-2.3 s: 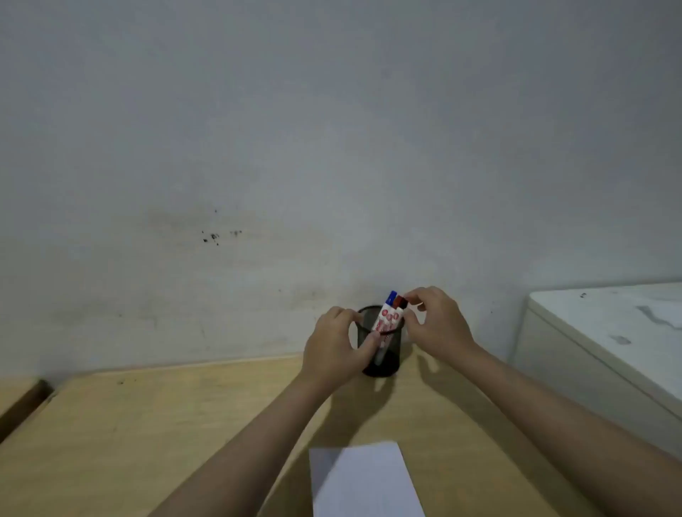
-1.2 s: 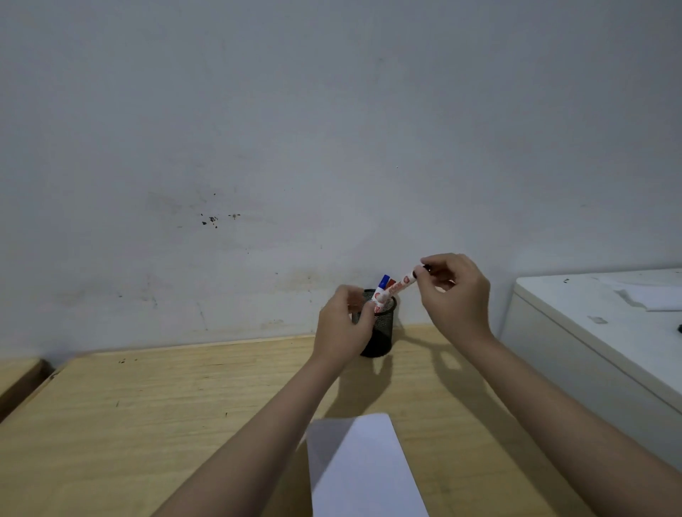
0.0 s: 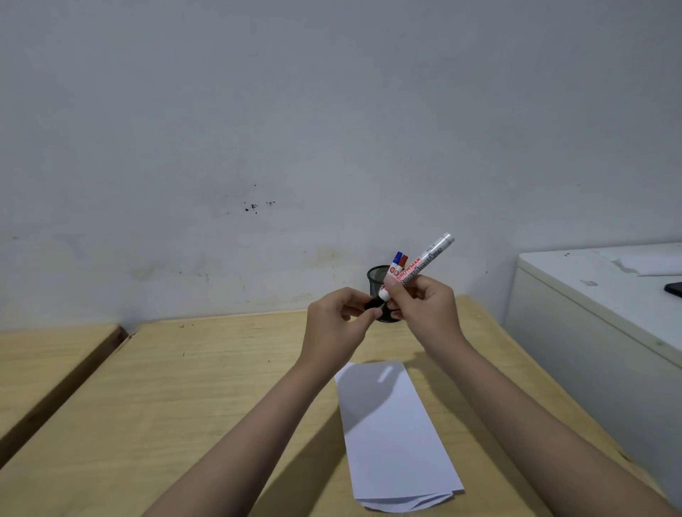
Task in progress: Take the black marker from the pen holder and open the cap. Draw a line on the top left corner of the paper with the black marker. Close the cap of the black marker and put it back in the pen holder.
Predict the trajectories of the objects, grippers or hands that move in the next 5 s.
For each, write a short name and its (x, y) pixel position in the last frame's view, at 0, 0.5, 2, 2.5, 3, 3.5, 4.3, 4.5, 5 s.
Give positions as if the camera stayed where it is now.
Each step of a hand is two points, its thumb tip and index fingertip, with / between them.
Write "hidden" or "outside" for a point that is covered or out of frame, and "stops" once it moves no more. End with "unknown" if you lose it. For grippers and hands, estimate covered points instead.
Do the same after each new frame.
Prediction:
black marker with white barrel: (413, 268) (417, 272) (374, 348) (372, 351) (369, 353) (368, 353) (392, 346) (396, 343) (402, 314)
black marker cap: (374, 303) (367, 314) (338, 347) (338, 347) (338, 347) (338, 347) (338, 347) (338, 345) (348, 322)
left hand: (380, 310)/(377, 305) (363, 317)/(368, 322) (348, 395)/(335, 371) (346, 395)/(334, 369) (341, 388)/(333, 368) (340, 388)/(333, 369) (341, 354)/(336, 334) (349, 346)/(349, 341) (343, 325)/(345, 319)
right hand: (388, 276)/(385, 290) (393, 279)/(386, 288) (346, 348)/(353, 352) (345, 352)/(353, 357) (341, 357)/(350, 362) (345, 364)/(352, 365) (366, 333)/(370, 342) (375, 331)/(374, 336) (377, 307)/(380, 317)

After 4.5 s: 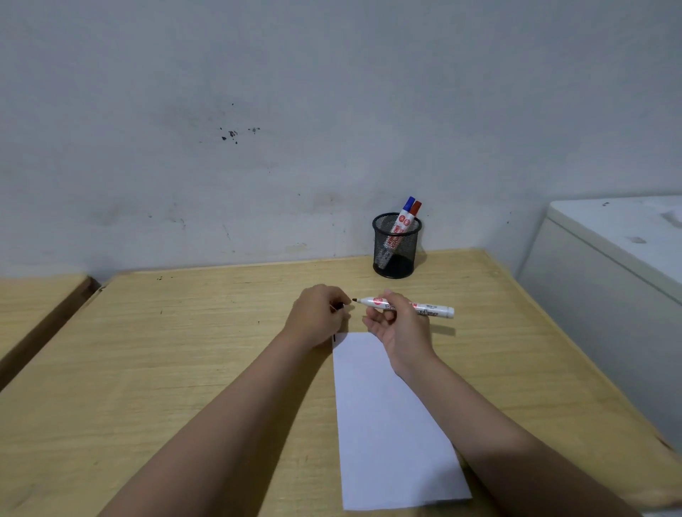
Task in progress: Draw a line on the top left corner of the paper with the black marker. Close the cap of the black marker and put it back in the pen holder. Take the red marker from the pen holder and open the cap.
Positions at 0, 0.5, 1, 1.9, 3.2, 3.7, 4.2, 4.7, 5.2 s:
black marker with white barrel: (406, 307) (421, 280) (426, 277) (415, 227) hidden hidden hidden hidden (402, 239)
red marker with white barrel: (400, 236) (400, 236) (400, 236) hidden (399, 224) (378, 215) (411, 223) (421, 241) (425, 249)
black marker cap: (338, 306) (352, 285) (359, 283) (423, 184) hidden (420, 207) stops
red marker cap: (416, 208) (416, 208) (416, 208) hidden (407, 193) (414, 240) (394, 260) (370, 285) (374, 283)
left hand: (350, 307)/(350, 301) (345, 288)/(348, 281) (355, 282)/(356, 276) (388, 206)/(375, 209) (395, 227)/(373, 230) (394, 217)/(391, 209) (398, 261)/(387, 260) (382, 292)/(375, 282) (379, 289)/(381, 284)
right hand: (382, 291)/(379, 298) (387, 267)/(391, 280) (381, 257)/(381, 275) (413, 210)/(434, 166) (400, 201)/(404, 195) (413, 250)/(423, 246) (401, 229)/(402, 238) (387, 247)/(389, 255) (397, 251)/(392, 261)

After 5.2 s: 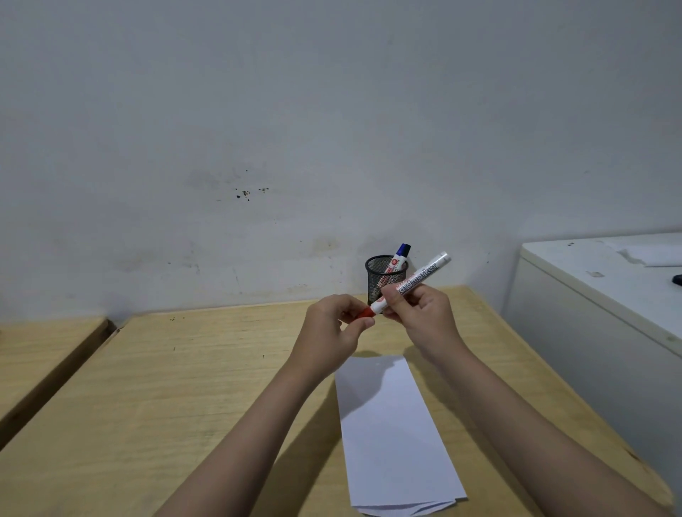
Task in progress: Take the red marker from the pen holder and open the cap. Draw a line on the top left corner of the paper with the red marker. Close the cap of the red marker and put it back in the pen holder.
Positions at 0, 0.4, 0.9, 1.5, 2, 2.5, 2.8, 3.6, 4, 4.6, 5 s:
red marker with white barrel: (408, 285) (425, 275) (417, 289) (399, 311) (376, 344) (372, 348) (371, 347) (383, 342) (395, 341) (401, 325) (396, 317)
red marker cap: (365, 314) (346, 326) (341, 333) (337, 340) (337, 340) (337, 340) (337, 340) (337, 340) (337, 340) (336, 327) (347, 326)
left hand: (370, 319)/(372, 315) (343, 328)/(347, 330) (333, 342)/(341, 334) (346, 376)/(333, 357) (346, 392)/(335, 361) (347, 393)/(336, 363) (347, 393)/(337, 363) (346, 393)/(336, 362) (338, 340)/(344, 320) (334, 332)/(334, 325) (345, 332)/(345, 324)
right hand: (384, 286)/(381, 295) (406, 275)/(399, 282) (396, 291)/(394, 296) (367, 309)/(373, 312) (342, 341)/(356, 350) (341, 347)/(354, 353) (341, 347)/(352, 354) (354, 339)/(367, 349) (364, 330)/(379, 341) (371, 311)/(383, 322) (358, 308)/(373, 319)

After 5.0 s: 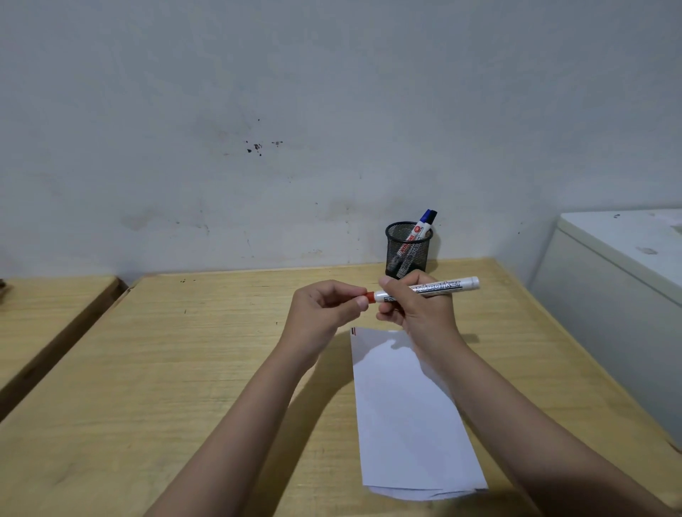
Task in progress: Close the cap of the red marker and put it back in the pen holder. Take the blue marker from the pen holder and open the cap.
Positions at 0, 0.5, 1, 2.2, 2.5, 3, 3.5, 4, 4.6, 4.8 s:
red marker with white barrel: (424, 290) (400, 267) (421, 232) hidden hidden (416, 243) stops
blue marker with white barrel: (409, 242) (409, 242) hidden (406, 234) (403, 196) (404, 202) (422, 222) (449, 216) (449, 266) (438, 273)
red marker cap: (369, 297) (356, 274) (430, 188) hidden hidden (428, 216) stops
blue marker cap: (426, 215) (426, 215) hidden (415, 214) (429, 194) (402, 221) (368, 257) (355, 275) (335, 310) (337, 313)
left hand: (366, 303)/(366, 295) (355, 275)/(352, 271) (408, 201)/(392, 193) (413, 231)/(396, 230) (400, 217)/(402, 211) (395, 236)/(385, 232) (378, 261)/(374, 256) (348, 278)/(356, 282) (336, 322)/(343, 315) (331, 323)/(332, 299)
right hand: (380, 278)/(398, 291) (381, 257)/(380, 283) (425, 204)/(438, 170) (411, 217)/(412, 212) (429, 197)/(429, 192) (419, 221)/(423, 216) (396, 218)/(394, 234) (416, 215)/(409, 225) (416, 267)/(417, 274) (407, 276)/(406, 281)

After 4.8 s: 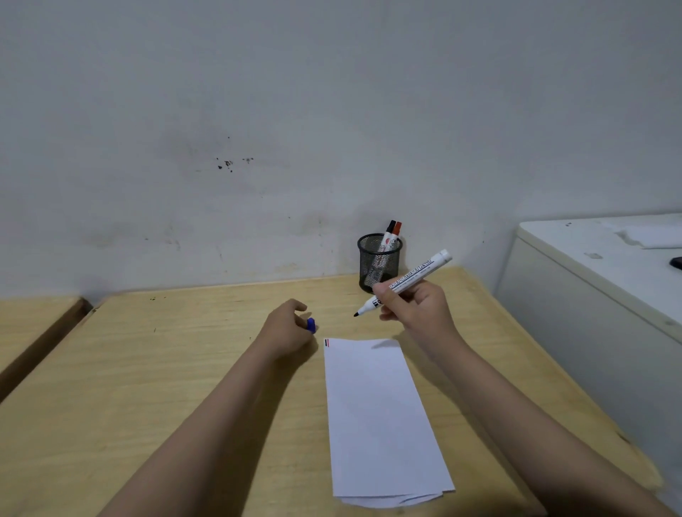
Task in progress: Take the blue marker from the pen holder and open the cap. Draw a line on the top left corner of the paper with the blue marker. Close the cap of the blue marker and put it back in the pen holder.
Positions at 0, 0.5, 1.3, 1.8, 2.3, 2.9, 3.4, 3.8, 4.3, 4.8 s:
blue marker with white barrel: (404, 284) (371, 312) (365, 332) (364, 331) (375, 330) (382, 324) (392, 298) (390, 285) (342, 286) (371, 251)
blue marker cap: (311, 325) (311, 326) (311, 326) (311, 326) (311, 326) (311, 321) (331, 307) (334, 298) (301, 292) (363, 230)
left hand: (306, 336)/(306, 312) (330, 367)/(321, 342) (331, 368)/(324, 347) (330, 369)/(324, 347) (330, 369)/(323, 346) (321, 324)/(318, 321) (327, 309)/(327, 304) (329, 300)/(331, 298) (314, 286)/(312, 285) (345, 244)/(335, 244)
right hand: (375, 287)/(374, 292) (336, 312)/(346, 315) (337, 332)/(348, 339) (338, 335)/(346, 339) (347, 328)/(358, 334) (351, 312)/(366, 324) (352, 288)/(371, 299) (342, 278)/(367, 289) (340, 274)/(364, 247) (371, 243)/(367, 217)

